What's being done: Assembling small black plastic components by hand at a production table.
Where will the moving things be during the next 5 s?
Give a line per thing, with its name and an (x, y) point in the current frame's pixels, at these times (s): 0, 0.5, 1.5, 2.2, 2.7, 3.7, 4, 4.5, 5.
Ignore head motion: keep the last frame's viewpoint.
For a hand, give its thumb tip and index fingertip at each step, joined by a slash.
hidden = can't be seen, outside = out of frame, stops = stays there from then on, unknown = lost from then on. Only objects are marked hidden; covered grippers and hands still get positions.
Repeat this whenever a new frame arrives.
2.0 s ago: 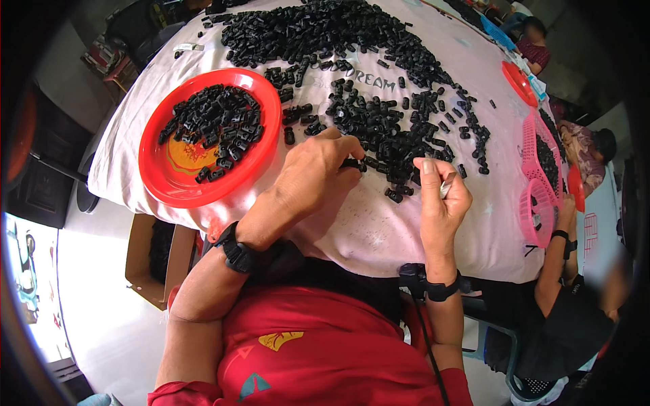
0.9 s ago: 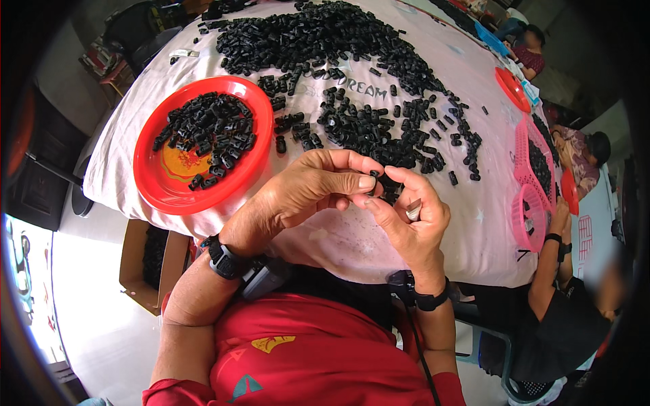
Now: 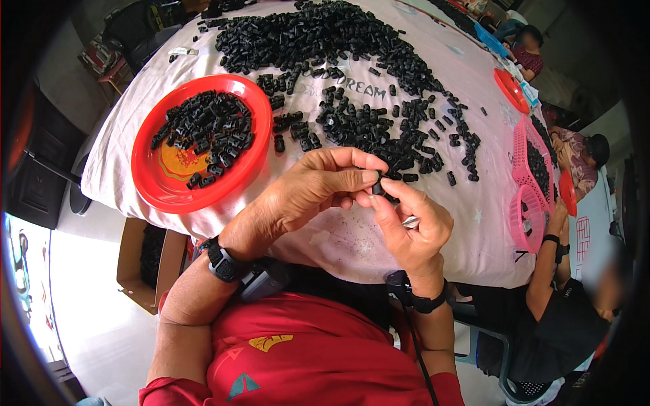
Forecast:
small blade with white wrapped handle: (410, 222) (421, 208) (400, 207) (398, 197) stops
left hand: (370, 173)/(379, 170) (365, 172)/(374, 180) (367, 182)/(379, 184) stops
right hand: (379, 198)/(388, 180) (395, 184)/(394, 170) (365, 208)/(388, 195) (360, 206)/(394, 199) (359, 209)/(398, 204) (360, 209)/(398, 208) (357, 209)/(393, 209) (357, 211)/(400, 208) (357, 209)/(400, 209)

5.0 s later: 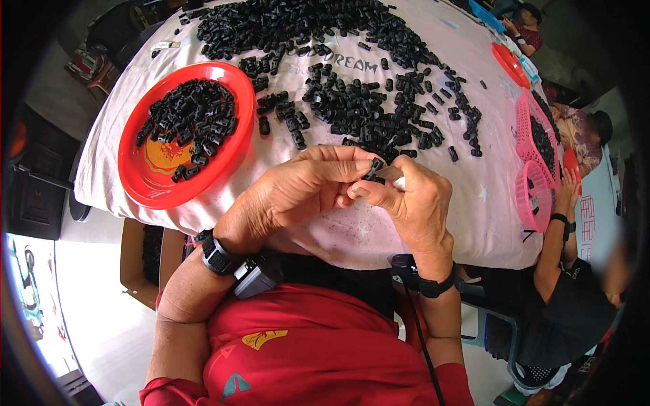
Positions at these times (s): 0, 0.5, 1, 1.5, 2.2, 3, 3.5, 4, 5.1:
small blade with white wrapped handle: (394, 178) (409, 192) (410, 192) (395, 176) (393, 176) (392, 177) (386, 177) (411, 191) (396, 175)
left hand: (361, 162)/(378, 163) (360, 154)/(376, 158) (357, 150)/(371, 142) (361, 154)/(379, 158) (362, 158)/(379, 160) (365, 163)/(381, 161) (367, 160)/(381, 160) (357, 150)/(376, 154) (364, 159)/(381, 163)
right hand: (351, 191)/(399, 188) (376, 178)/(381, 152) (371, 173)/(385, 162) (355, 186)/(386, 179) (351, 190)/(389, 183) (352, 195)/(385, 183) (352, 187)/(376, 183) (376, 172)/(381, 154) (354, 192)/(395, 183)

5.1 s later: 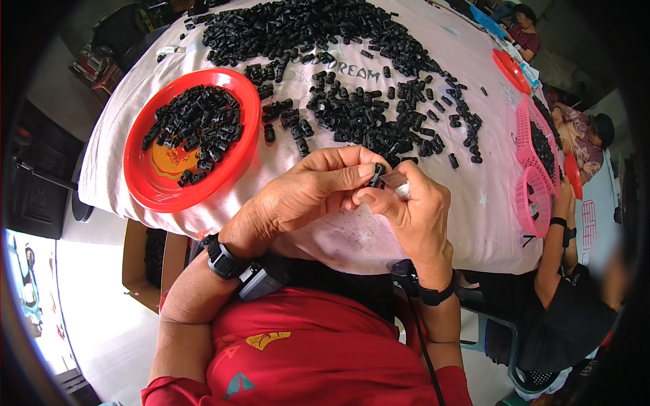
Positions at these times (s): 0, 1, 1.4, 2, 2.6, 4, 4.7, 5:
small blade with white wrapped handle: (397, 183) (391, 186) (394, 183) (411, 196) (420, 195) (426, 194) (397, 186) (397, 184)
right hand: (356, 198)/(396, 190) (355, 196)/(390, 193) (359, 190)/(396, 193) (372, 179)/(381, 167) (390, 172)/(385, 166) (392, 172)/(396, 163) (359, 198)/(394, 188) (358, 196)/(397, 193)

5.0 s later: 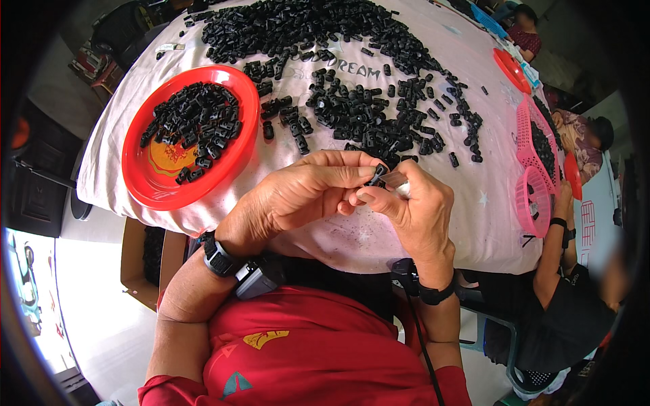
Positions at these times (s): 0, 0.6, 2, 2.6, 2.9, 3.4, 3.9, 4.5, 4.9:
small blade with white wrapped handle: (397, 183) (391, 183) (393, 183) (393, 185) (390, 189) (407, 183) (440, 174) stops
small black plastic component: (377, 176) (377, 170) (369, 175) (372, 179) (348, 129) hidden hidden hidden hidden
left hand: (363, 169)/(379, 168) (365, 165)/(382, 167) (365, 163)/(380, 167) (371, 168)/(385, 172) (338, 116)/(352, 124) (263, 78)/(287, 87) (376, 182)/(394, 145) (344, 161)/(356, 126) (327, 158)/(328, 142)
right hand: (358, 195)/(398, 191) (353, 194)/(389, 188) (356, 199)/(386, 185) (357, 196)/(381, 192) (359, 200)/(384, 196) (378, 171)/(392, 180) (422, 150)/(416, 160) (422, 148)/(418, 163) (418, 149)/(414, 167)

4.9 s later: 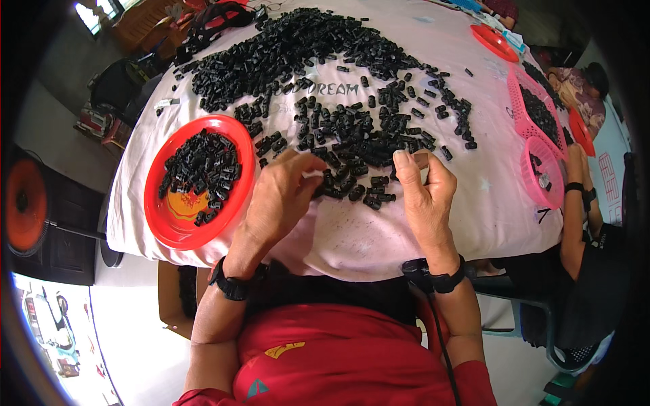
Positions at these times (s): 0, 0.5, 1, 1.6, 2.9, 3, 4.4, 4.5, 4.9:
small blade with white wrapped handle: (424, 176) (424, 176) (417, 177) (387, 193) (407, 192) (409, 191) (401, 192) (403, 193) (391, 194)
small black plastic component: hidden (320, 180) (322, 176) (350, 180) (367, 188) (366, 187) stops
left hand: (321, 182)/(319, 167) (316, 181)/(318, 165) (318, 176)/(316, 167) (338, 177)/(357, 176) (348, 184)/(358, 185) (350, 183)/(361, 183) (351, 182)/(365, 178) stops
right hand: (397, 155)/(401, 172) (396, 154)/(402, 173) (390, 159)/(396, 175) (349, 205)/(377, 198) (373, 180)/(374, 177) (374, 178)/(375, 174) (370, 183)/(363, 168) (370, 182)/(364, 167) (352, 207)/(381, 196)

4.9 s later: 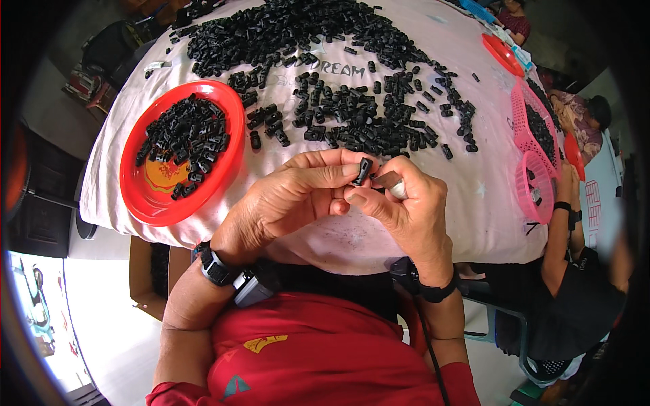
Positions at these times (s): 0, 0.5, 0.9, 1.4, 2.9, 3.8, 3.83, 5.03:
small blade with white wrapped handle: (393, 185) (388, 181) (388, 179) (385, 179) (405, 191) (390, 185) stops
right hand: (351, 194)/(380, 185) (347, 196)/(385, 185) (346, 195)/(390, 186) (344, 192)/(386, 184) (369, 182)/(374, 160) (348, 199)/(383, 180) (347, 200)/(384, 180) (348, 196)/(377, 181)

